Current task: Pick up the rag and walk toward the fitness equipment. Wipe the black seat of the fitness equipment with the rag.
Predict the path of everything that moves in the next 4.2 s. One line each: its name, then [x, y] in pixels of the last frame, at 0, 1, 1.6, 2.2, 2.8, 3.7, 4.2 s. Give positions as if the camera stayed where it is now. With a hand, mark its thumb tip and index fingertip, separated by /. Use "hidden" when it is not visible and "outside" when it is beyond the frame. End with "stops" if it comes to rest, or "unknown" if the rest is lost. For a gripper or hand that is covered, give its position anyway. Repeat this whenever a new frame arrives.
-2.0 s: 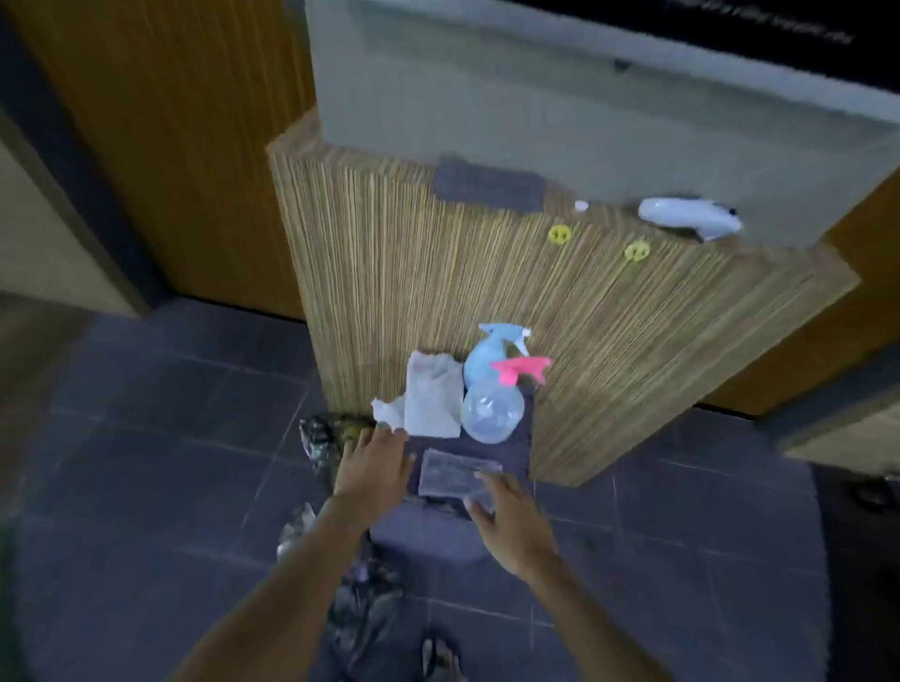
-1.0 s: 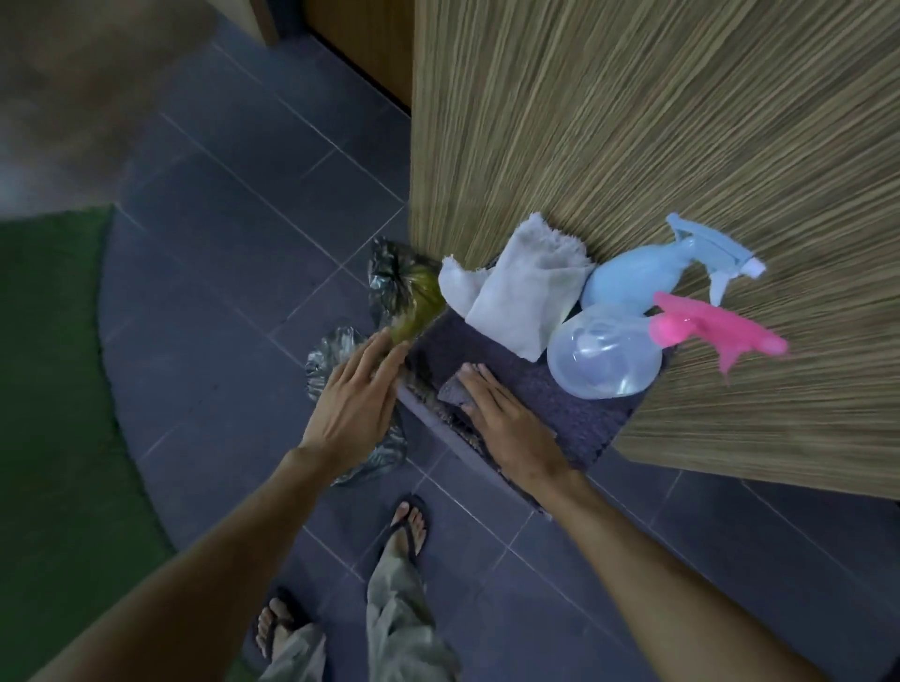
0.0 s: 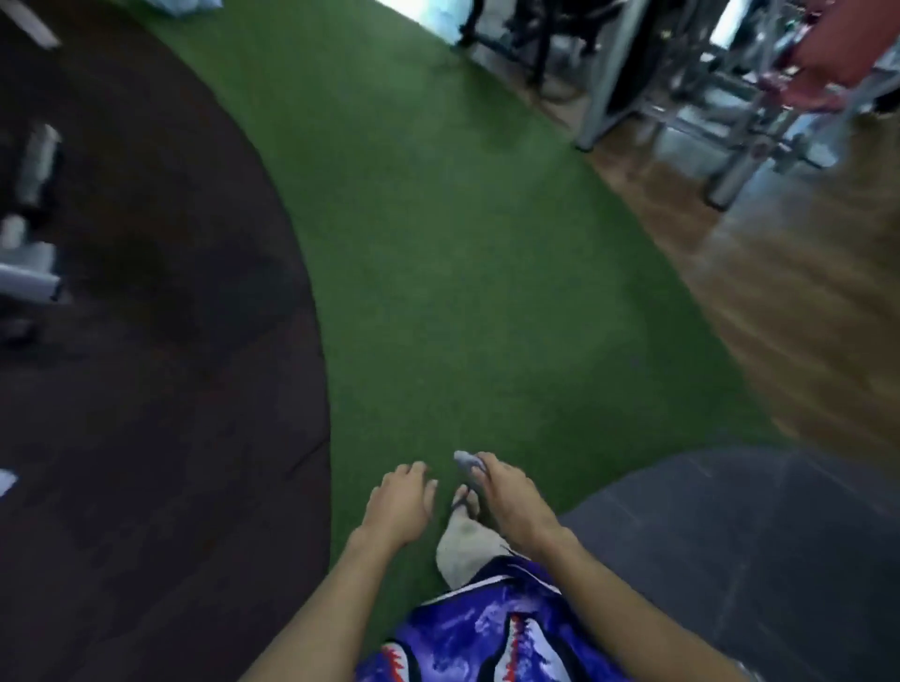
small grey rag: [470, 461] [224, 131] [134, 11] outside outside outside outside
left hand: [433, 482]/[423, 478] [197, 142]/[199, 156] [114, 21]/[121, 35] outside outside outside outside
right hand: [471, 468]/[466, 464] [223, 123]/[233, 139] outside/[142, 23] outside outside outside outside

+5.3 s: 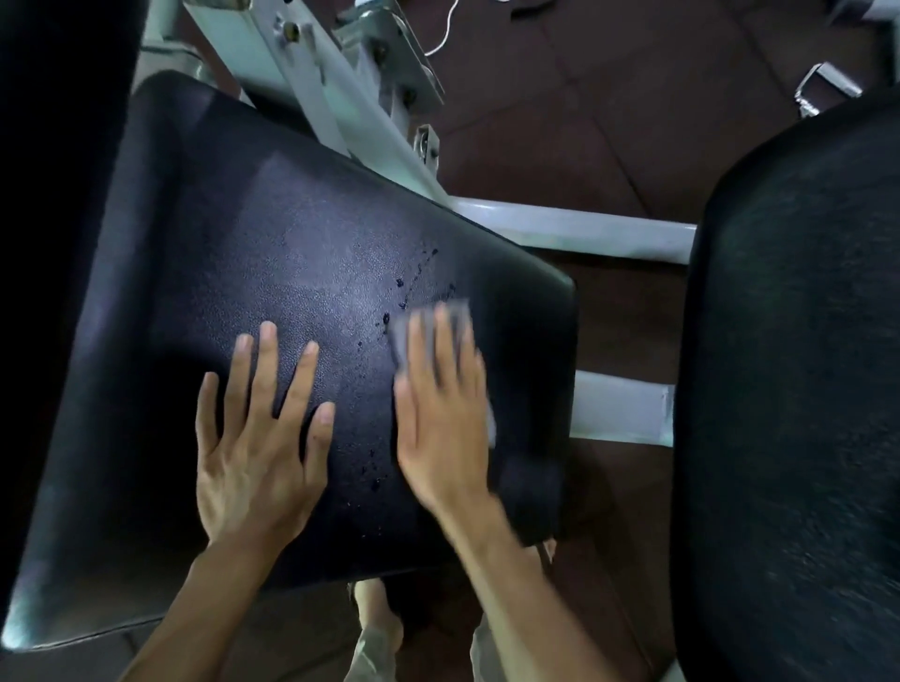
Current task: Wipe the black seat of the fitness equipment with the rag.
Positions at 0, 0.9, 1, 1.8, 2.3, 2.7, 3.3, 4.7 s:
small grey rag: [436, 352] [478, 303] [442, 378] [457, 353] [436, 398] [428, 417] [425, 357] [403, 444]
left hand: [320, 406]/[298, 346] [319, 401]/[302, 343] [318, 404]/[300, 346] [316, 400]/[299, 341] [311, 400]/[300, 343] [312, 401]/[298, 346] [439, 357]/[434, 301] [350, 399]/[328, 339]
right hand: [405, 379]/[420, 323] [415, 317]/[439, 275] [380, 429]/[390, 371] [451, 342]/[487, 309] [435, 392]/[470, 356] [422, 415]/[457, 371] [487, 402]/[523, 362] [416, 428]/[449, 374]

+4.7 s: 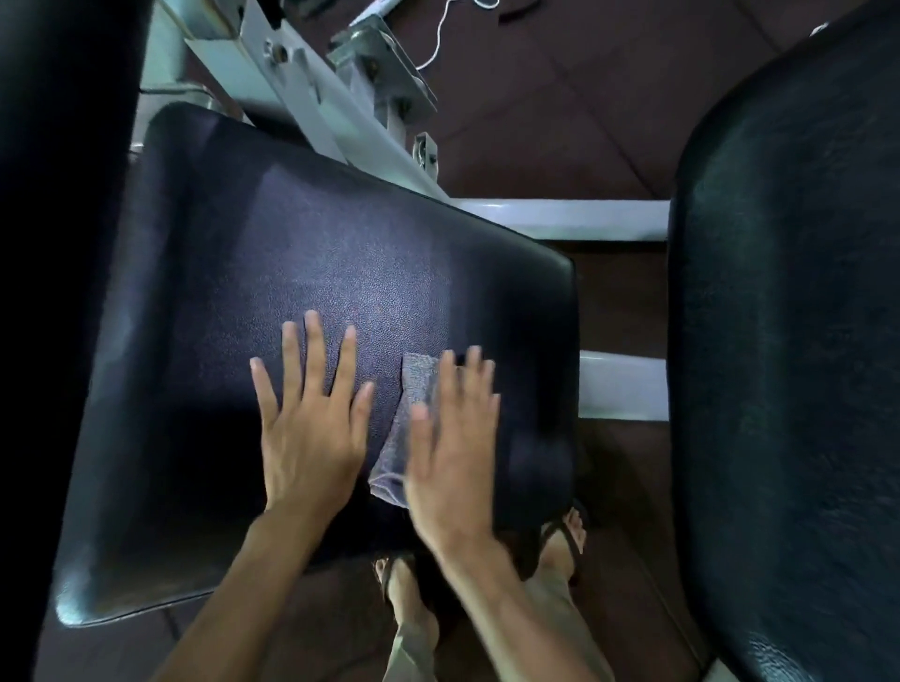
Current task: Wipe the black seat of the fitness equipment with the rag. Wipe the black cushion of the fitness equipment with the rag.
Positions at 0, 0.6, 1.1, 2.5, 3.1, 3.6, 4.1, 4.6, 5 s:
small grey rag: [411, 422] [485, 271] [507, 304] hidden hidden hidden outside outside outside
right hand: [421, 406]/[450, 354] [463, 283]/[489, 246] [474, 310]/[525, 283] unknown

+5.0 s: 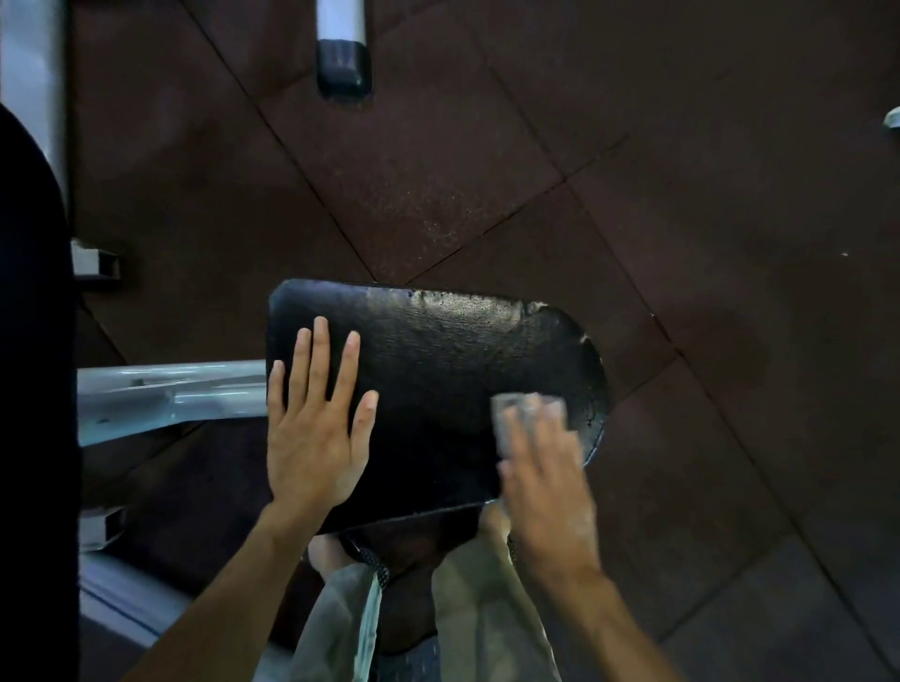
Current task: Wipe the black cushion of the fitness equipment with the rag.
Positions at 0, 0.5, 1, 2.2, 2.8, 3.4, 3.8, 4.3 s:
small grey rag: [523, 429] [575, 386] [559, 358] [355, 335] [377, 428] [463, 384] [576, 387] [533, 382]
left hand: [366, 391]/[346, 337] [366, 392]/[345, 338] [366, 393]/[346, 337] [342, 323]/[349, 266] [392, 423]/[379, 371] [397, 362]/[377, 305] [395, 375]/[378, 320] [395, 374]/[378, 320]
right hand: [510, 459]/[518, 406] [568, 407]/[586, 358] [547, 382]/[564, 333] [538, 387]/[556, 341] [535, 388]/[552, 340] [479, 395]/[495, 345] [563, 409]/[593, 365] [516, 408]/[546, 356]

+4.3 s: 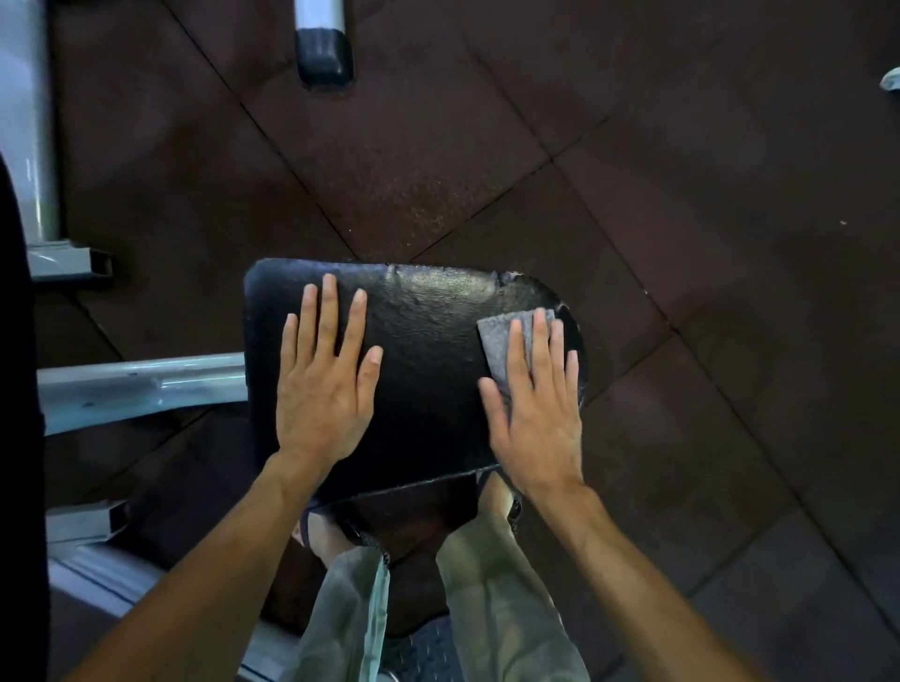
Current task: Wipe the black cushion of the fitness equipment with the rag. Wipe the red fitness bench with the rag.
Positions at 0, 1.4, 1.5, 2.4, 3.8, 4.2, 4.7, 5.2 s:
small grey rag: [509, 352] outside outside outside outside outside outside outside
right hand: [492, 379]/[522, 326] outside outside outside outside outside outside outside

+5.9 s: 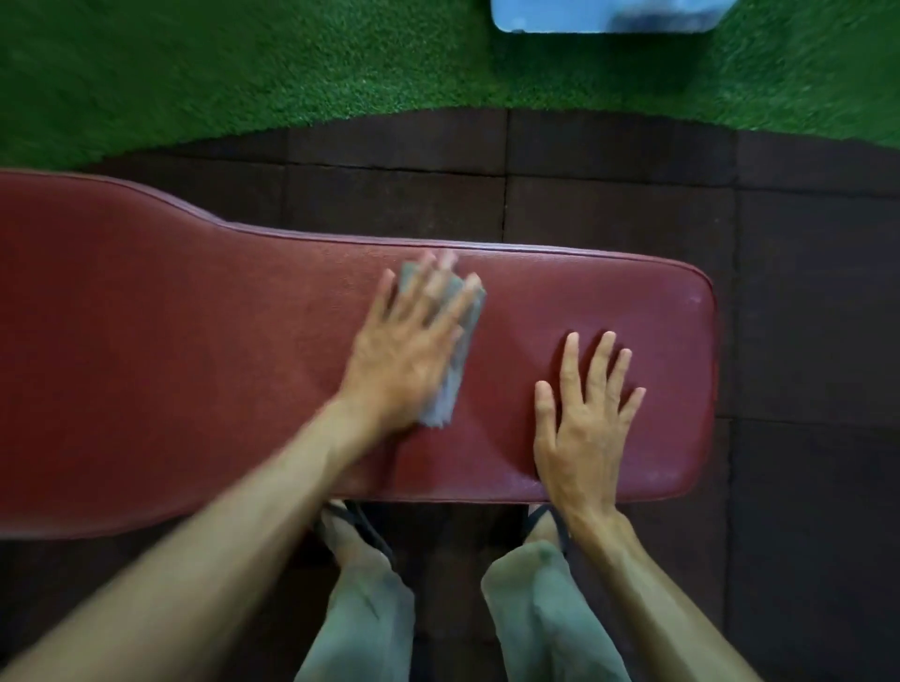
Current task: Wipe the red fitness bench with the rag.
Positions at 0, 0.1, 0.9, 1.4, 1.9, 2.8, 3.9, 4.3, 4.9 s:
small grey rag: [442, 340] [337, 329] [197, 301] [94, 284] outside outside [205, 326] [402, 304] [440, 393]
left hand: [445, 329]/[462, 274] [347, 309]/[347, 254] [215, 280]/[215, 218] [116, 263]/[105, 197] outside outside [246, 344]/[199, 288] [426, 319]/[395, 264] [368, 352]/[345, 289]
right hand: [545, 386]/[580, 337] [531, 386]/[563, 338] [385, 380]/[409, 331] [259, 395]/[285, 341] [156, 357]/[208, 300] [149, 348]/[196, 293] [475, 369]/[508, 313] [504, 395]/[532, 339] [454, 381]/[486, 326]

